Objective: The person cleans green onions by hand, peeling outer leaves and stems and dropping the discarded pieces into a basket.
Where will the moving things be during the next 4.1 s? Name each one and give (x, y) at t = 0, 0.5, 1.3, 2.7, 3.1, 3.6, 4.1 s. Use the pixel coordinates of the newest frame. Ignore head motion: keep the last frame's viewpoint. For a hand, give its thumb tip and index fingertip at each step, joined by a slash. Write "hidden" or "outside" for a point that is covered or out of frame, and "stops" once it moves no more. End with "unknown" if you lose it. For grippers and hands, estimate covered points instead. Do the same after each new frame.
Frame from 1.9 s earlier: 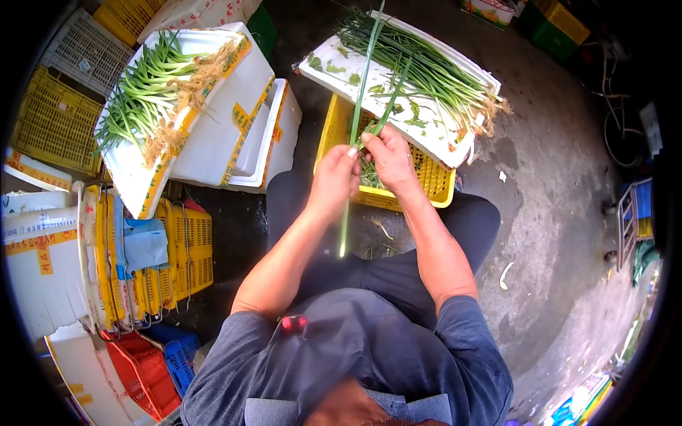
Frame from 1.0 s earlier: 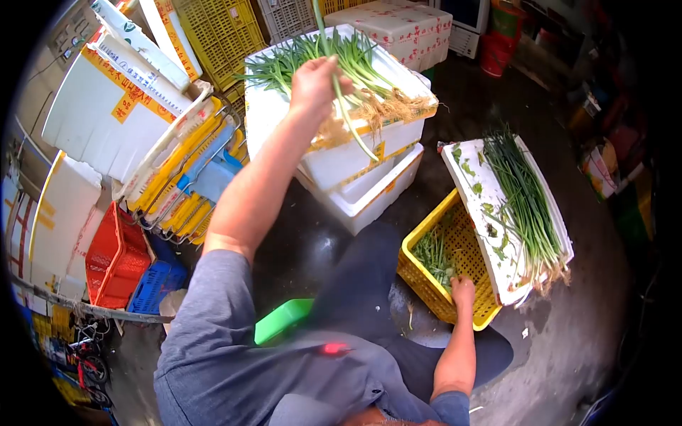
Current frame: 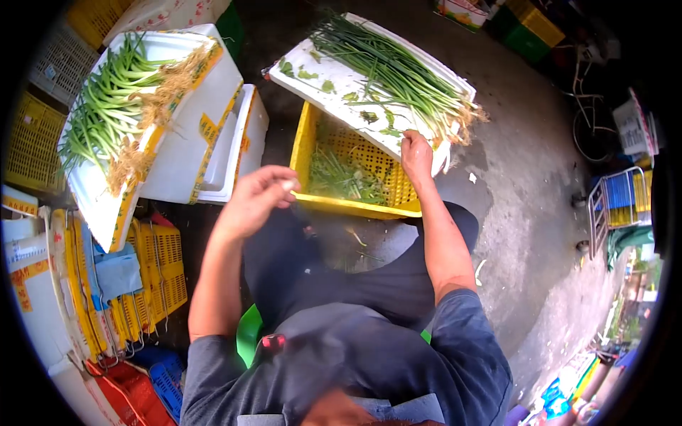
green onion: hidden hidden (324, 154) (306, 167) (322, 144) (333, 153) (336, 173)
thin green onion: hidden hidden hidden (405, 138) (372, 147) (351, 139) (375, 154)
left hand: (289, 183)/(294, 177) (354, 206)/(355, 204) (329, 165)/(338, 163) (323, 169)/(326, 170) (340, 144)/(345, 139) (350, 145)/(350, 144) (358, 176)/(354, 176)
right hand: (407, 137)/(406, 136) (435, 135)/(439, 135) (340, 229)/(346, 210) (409, 143)/(409, 139) (382, 182)/(376, 176) (367, 187)/(365, 182) (394, 148)/(392, 148)

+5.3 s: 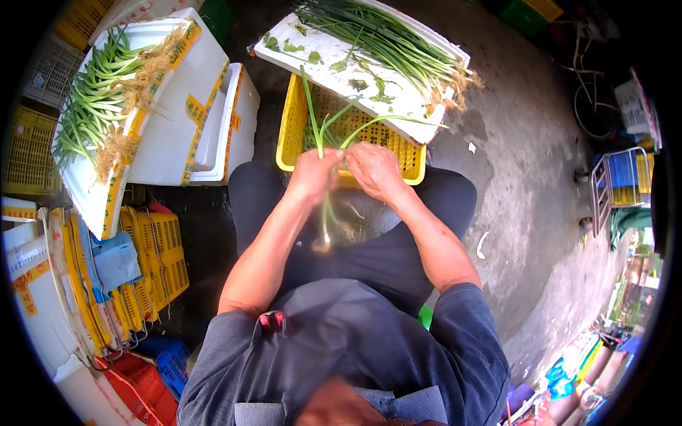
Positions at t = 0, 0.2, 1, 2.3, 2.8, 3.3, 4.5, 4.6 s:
green onion: (322, 158) (310, 163) (315, 154) (130, 91) (82, 177) hidden hidden hidden
thin green onion: (345, 144) (330, 143) (319, 146) (123, 61) (82, 173) hidden hidden hidden
left hand: (340, 152)/(340, 159) (326, 150)/(324, 154) (313, 124)/(316, 123) (121, 61)/(142, 67) (67, 154)/(73, 155) (71, 152)/(75, 163) (338, 154)/(340, 150) (343, 159)/(346, 155)
right hand: (352, 157)/(355, 160) (381, 134)/(375, 134) (330, 175)/(333, 164) (328, 192)/(327, 174) (331, 191)/(333, 176) (378, 144)/(380, 134) (432, 86)/(439, 88) (434, 86)/(440, 88)

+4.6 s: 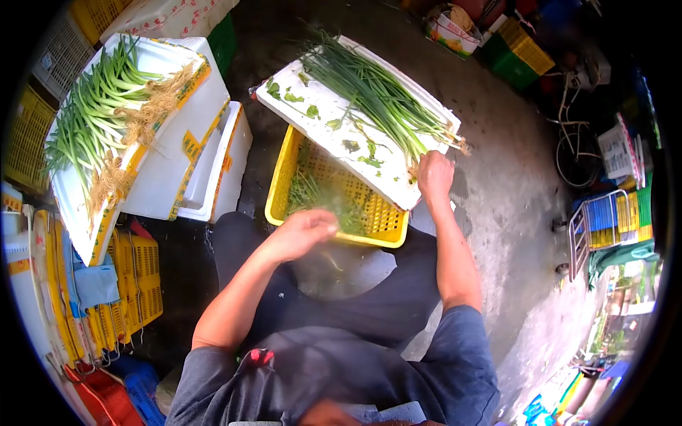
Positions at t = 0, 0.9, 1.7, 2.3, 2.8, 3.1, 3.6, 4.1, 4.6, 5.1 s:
long green onion: (391, 125) (308, 180) (332, 200) (309, 198) (299, 199) (270, 182) (262, 174) (291, 184) (298, 190) (303, 192)
long green onion leaf: hidden hidden hidden (378, 158) (406, 195) (456, 227) (491, 229) hidden hidden hidden
left hand: (333, 227)/(335, 221) (309, 212)/(313, 211) (330, 225)/(330, 224) (308, 208)/(320, 210) (300, 198)/(310, 200) (270, 181)/(280, 181) (261, 173)/(270, 174) (298, 184)/(296, 191) (310, 193)/(301, 200) (310, 195)/(305, 204)
right hand: (425, 156)/(430, 158) (320, 271)/(314, 277) (339, 191)/(337, 198) (347, 201)/(339, 210) (379, 239)/(371, 247) (441, 253)/(427, 257) (477, 230)/(467, 226) (324, 223)/(327, 212) (323, 224)/(322, 225) (327, 223)/(323, 228)

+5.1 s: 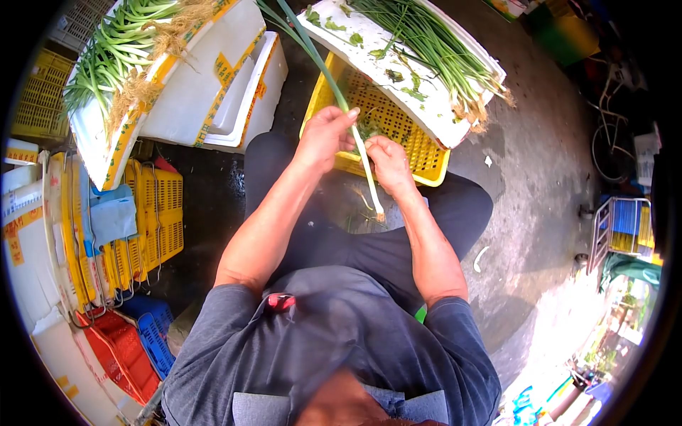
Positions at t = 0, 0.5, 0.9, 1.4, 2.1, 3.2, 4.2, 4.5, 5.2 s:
long green onion: (345, 109) (347, 112) (349, 114) (350, 114) (348, 113) (325, 90) (376, 119) (404, 145) (392, 161)
thin strip of onion skin: hidden hidden hidden hidden (370, 150) (459, 197) hidden hidden hidden
left hand: (354, 111)/(346, 120) (357, 115)/(346, 125) (360, 119)/(350, 129) (358, 118)/(353, 126) (356, 114)/(350, 119) (334, 92)/(337, 93) (379, 171)/(383, 164) (386, 198)/(389, 190) (372, 191)/(370, 191)
right hand: (368, 145)/(363, 151) (365, 136)/(360, 142) (363, 135)/(360, 140) (368, 138)/(361, 141) (371, 144)/(365, 149) (484, 177)/(479, 170) (424, 111)/(417, 108) (472, 59)/(462, 59) (517, 98)/(519, 103)

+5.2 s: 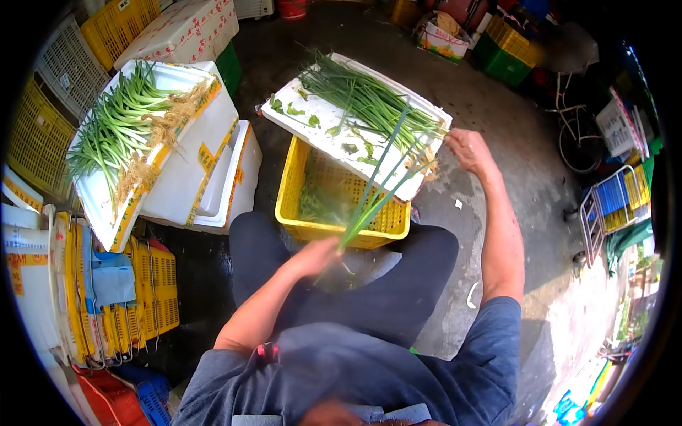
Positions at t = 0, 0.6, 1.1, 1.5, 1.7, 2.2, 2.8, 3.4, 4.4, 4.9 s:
long green onion: (357, 224) (304, 134) (311, 125) (314, 116) (309, 118) stops
thick green onion: hidden hidden (393, 111) (393, 109) (389, 102) (382, 115) (356, 145) (335, 158) (346, 163) (446, 167)
left hand: (340, 252)/(340, 252) (313, 134)/(314, 136) (319, 118)/(319, 121) (326, 114)/(312, 113) (334, 130)/(335, 130) (325, 141)/(328, 142) (341, 161)/(342, 169) (342, 176)/(343, 184) (340, 162)/(338, 168) (341, 165)/(337, 164)
right hand: (449, 137)/(453, 141) (406, 160)/(405, 161) (442, 131)/(445, 129) (441, 136)/(445, 133) (441, 125)/(444, 124) (436, 144)/(437, 138) (380, 212)/(381, 205) (341, 234)/(341, 223) (409, 216)/(408, 209) (546, 255)/(542, 249)

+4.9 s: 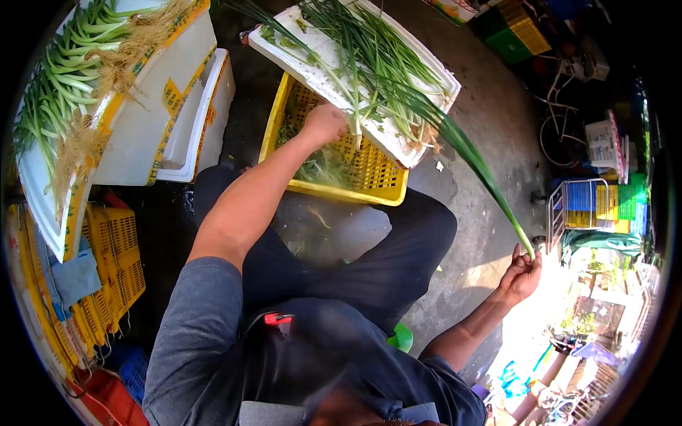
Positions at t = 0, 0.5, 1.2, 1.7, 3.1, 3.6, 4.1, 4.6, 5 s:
thick green onion: (460, 144) (380, 96) (336, 111) (326, 107) (308, 54) (397, 105) (391, 105) (407, 113) (402, 108)
left hand: (346, 118)/(340, 115) (347, 91)/(357, 99) (345, 106)/(347, 100) (334, 98)/(334, 97) (317, 79)/(319, 76) (350, 135)/(356, 131) (336, 125)/(335, 123) (335, 130)/(334, 127) (331, 125)/(330, 121)
right hand: (539, 259)/(536, 252) (374, 198)/(379, 186) (347, 165)/(348, 158) (360, 150)/(352, 153) (351, 158)/(356, 150) (529, 76)/(517, 72) (535, 130)/(528, 131) (545, 134)/(537, 125) (548, 138)/(540, 132)

